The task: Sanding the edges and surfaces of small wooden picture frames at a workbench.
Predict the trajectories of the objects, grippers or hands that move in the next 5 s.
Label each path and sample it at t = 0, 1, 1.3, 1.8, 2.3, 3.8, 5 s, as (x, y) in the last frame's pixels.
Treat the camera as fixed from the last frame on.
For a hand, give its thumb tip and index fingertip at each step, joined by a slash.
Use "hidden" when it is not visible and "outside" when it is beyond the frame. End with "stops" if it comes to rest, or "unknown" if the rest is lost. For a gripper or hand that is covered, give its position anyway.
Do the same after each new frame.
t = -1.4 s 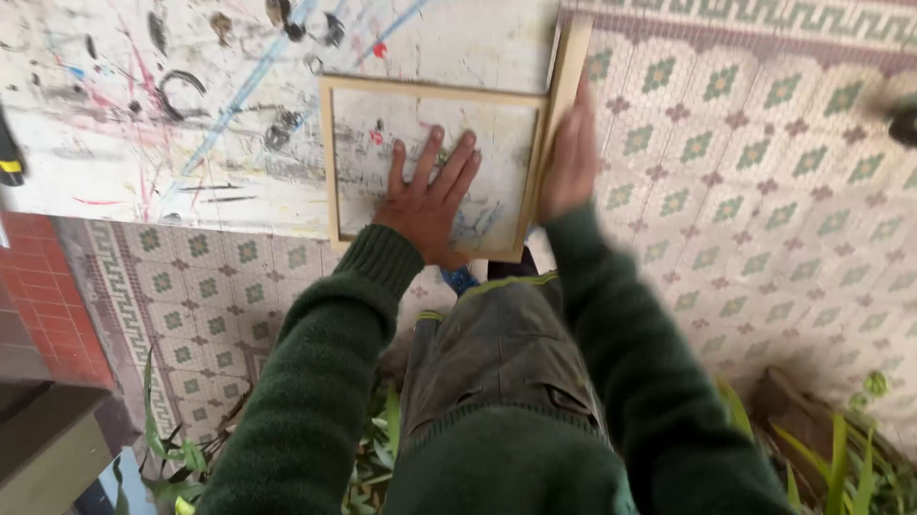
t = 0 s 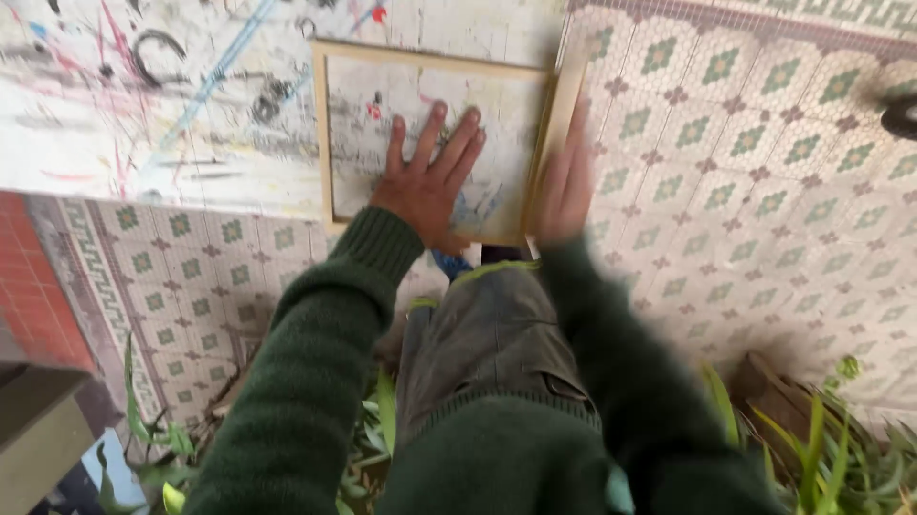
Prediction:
wooden sanding block: (557, 129) (539, 241) (575, 102) (574, 128) (560, 168) (543, 240) (548, 233)
right hand: (562, 152)/(580, 105) (555, 215)/(564, 169) (603, 101)/(590, 46) (586, 154)/(588, 105) (574, 185)/(581, 135) (538, 259)/(544, 223) (536, 262)/(547, 232)

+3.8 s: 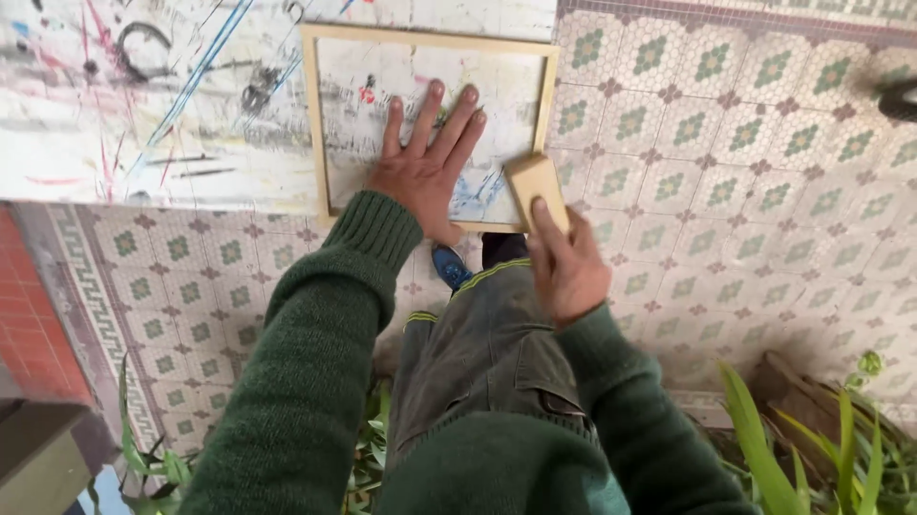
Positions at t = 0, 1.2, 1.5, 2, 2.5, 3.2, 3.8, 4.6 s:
rectangular wooden picture frame: (427, 132) (422, 132) (426, 134) (424, 131) (424, 135) (432, 147) (431, 156) (424, 154)
wooden sanding block: (543, 207) (548, 199) (569, 59) (560, 64) (571, 62) (542, 246) (567, 74) (550, 126)
left hand: (458, 237)/(475, 110) (455, 235)/(474, 110) (454, 242)/(478, 118) (452, 245)/(472, 120) (456, 247)/(476, 120) (464, 250)/(477, 125) (463, 254)/(477, 130) (464, 248)/(470, 134)
right hand: (539, 230)/(544, 188) (537, 232)/(547, 196) (559, 81)/(578, 36) (549, 86)/(570, 33) (564, 100)/(584, 51) (539, 230)/(557, 196) (590, 69)/(585, 28) (567, 122)/(567, 82)

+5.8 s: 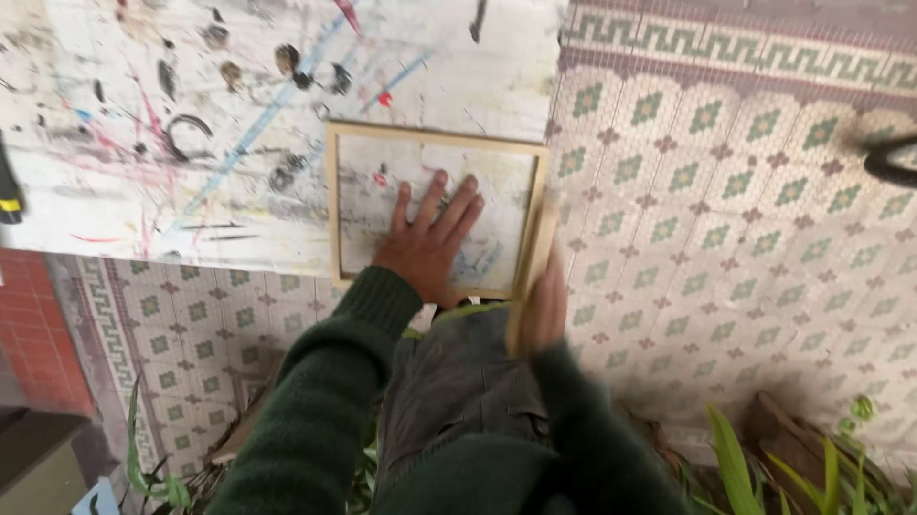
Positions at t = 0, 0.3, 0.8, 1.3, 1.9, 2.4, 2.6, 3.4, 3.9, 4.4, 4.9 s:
wooden sanding block: (533, 275) (559, 149) (557, 130) (552, 141) (560, 145) (492, 132) (536, 148) (527, 100) (484, 163) (549, 121) (521, 214)
left hand: (464, 299)/(474, 192) (463, 301)/(473, 195) (462, 301)/(477, 202) (447, 166)/(430, 125) (432, 149)/(424, 134) stops
right hand: (551, 273)/(550, 229) (574, 162)/(579, 117) (555, 156)/(581, 110) (539, 158)/(568, 121) (541, 162)/(563, 135) (495, 150)/(519, 115) (513, 181)/(532, 145) (523, 147)/(543, 112) (487, 184)/(499, 151) (533, 163)/(557, 132) (517, 245)/(528, 211)

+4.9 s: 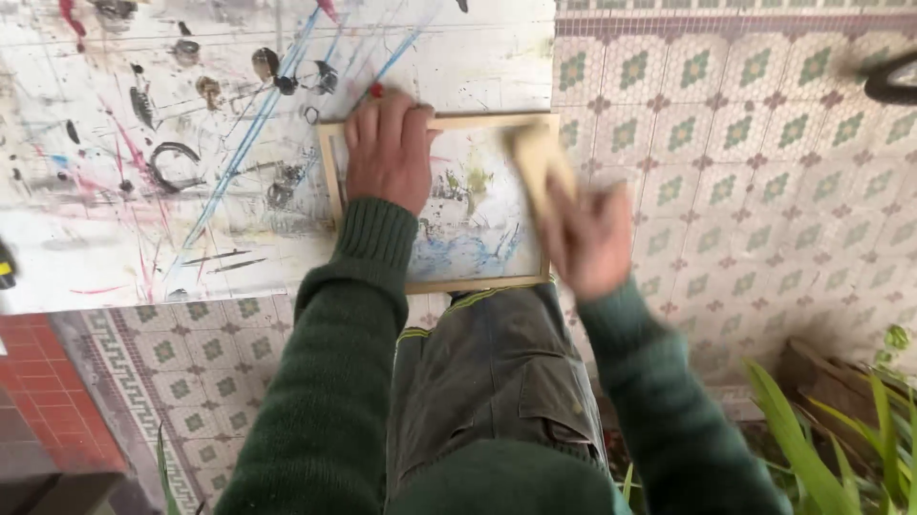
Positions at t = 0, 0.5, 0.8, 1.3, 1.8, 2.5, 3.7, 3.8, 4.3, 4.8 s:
wooden sanding block: (547, 183) (586, 251) (575, 267) (536, 288) (560, 243) (538, 245) (584, 266) (543, 229) (569, 273) (564, 179)
left hand: (435, 122)/(425, 110) (436, 127)/(425, 115) (433, 136)/(424, 131) (431, 133)/(421, 129) (440, 142)/(431, 140) (440, 140)/(427, 134) (439, 138)/(426, 131) (440, 138)/(431, 122) (438, 131)/(427, 127) (443, 140)/(436, 130)
right hand: (547, 218)/(556, 179) (568, 273)/(569, 243) (574, 293)/(570, 268) (554, 303)/(547, 279) (557, 279)/(554, 249) (556, 290)/(549, 264) (574, 288)/(569, 263) (560, 280)/(553, 248) (582, 296)/(573, 273) (568, 195)/(579, 159)

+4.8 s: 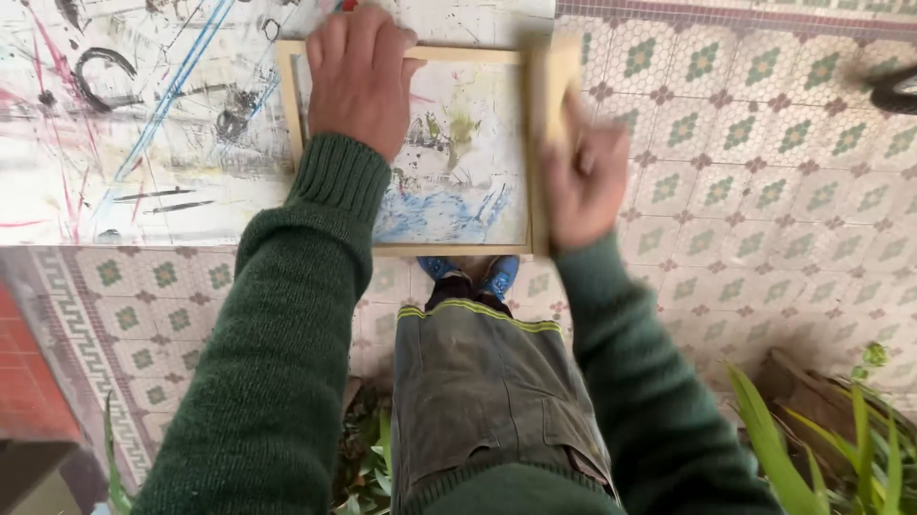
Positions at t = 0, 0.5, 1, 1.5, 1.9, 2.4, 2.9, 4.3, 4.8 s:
rectangular wooden picture frame: (413, 150) (409, 145) (417, 146) (420, 134) (410, 134) (408, 138) (410, 135) (406, 124) (418, 114)
wooden sanding block: (553, 122) (562, 83) (574, 76) (582, 52) (567, 69) (553, 80) (550, 185) (549, 103) (565, 44)
left hand: (412, 58)/(403, 40) (409, 54)/(403, 25) (417, 50)/(405, 24) (419, 39)/(400, 14) (417, 40)/(399, 16) (410, 48)/(396, 23) (410, 41)/(395, 21) (403, 38)/(398, 4) (408, 36)/(404, 9)
right hand: (556, 141)/(573, 97) (564, 112)/(582, 67) (592, 75)/(592, 34) (608, 46)/(601, 5) (572, 92)/(588, 42) (557, 104)/(574, 58) (544, 203)/(558, 173) (566, 95)/(571, 59) (580, 50)/(578, 17)

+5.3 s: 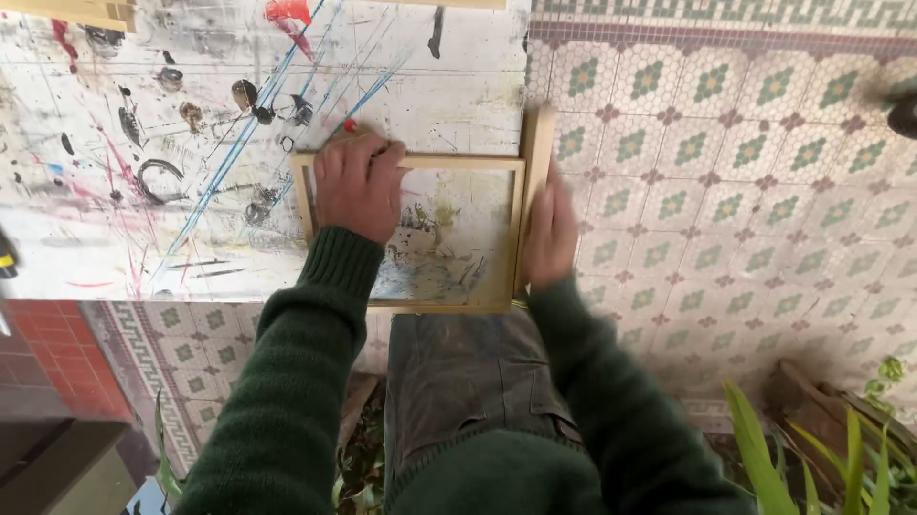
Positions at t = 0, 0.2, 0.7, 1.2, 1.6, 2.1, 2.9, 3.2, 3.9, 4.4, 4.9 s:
rectangular wooden picture frame: (411, 233) (413, 239) (414, 233) (459, 225) (424, 177) (459, 199) (463, 203) stops
wooden sanding block: (534, 193) (521, 317) (532, 364) (588, 456) (580, 450) (582, 426) (560, 293) (565, 175) (547, 295) (548, 309) (546, 304)
left hand: (403, 174)/(401, 153) (407, 171)/(401, 153) (406, 168)/(400, 154) (387, 181)/(380, 174) (388, 226)/(380, 205) (471, 294)/(478, 285) (485, 309)/(476, 215) (482, 306)/(473, 213) (487, 300)/(479, 216) (489, 309)/(480, 214) (477, 314)/(478, 218)
right hand: (550, 195)/(549, 158) (530, 298)/(531, 259) (532, 384)/(540, 361) (582, 477)/(602, 459) (573, 473)/(589, 453) (579, 451)/(595, 427) (577, 286)/(576, 253) (578, 164)/(584, 123) (558, 291)/(561, 257) stops

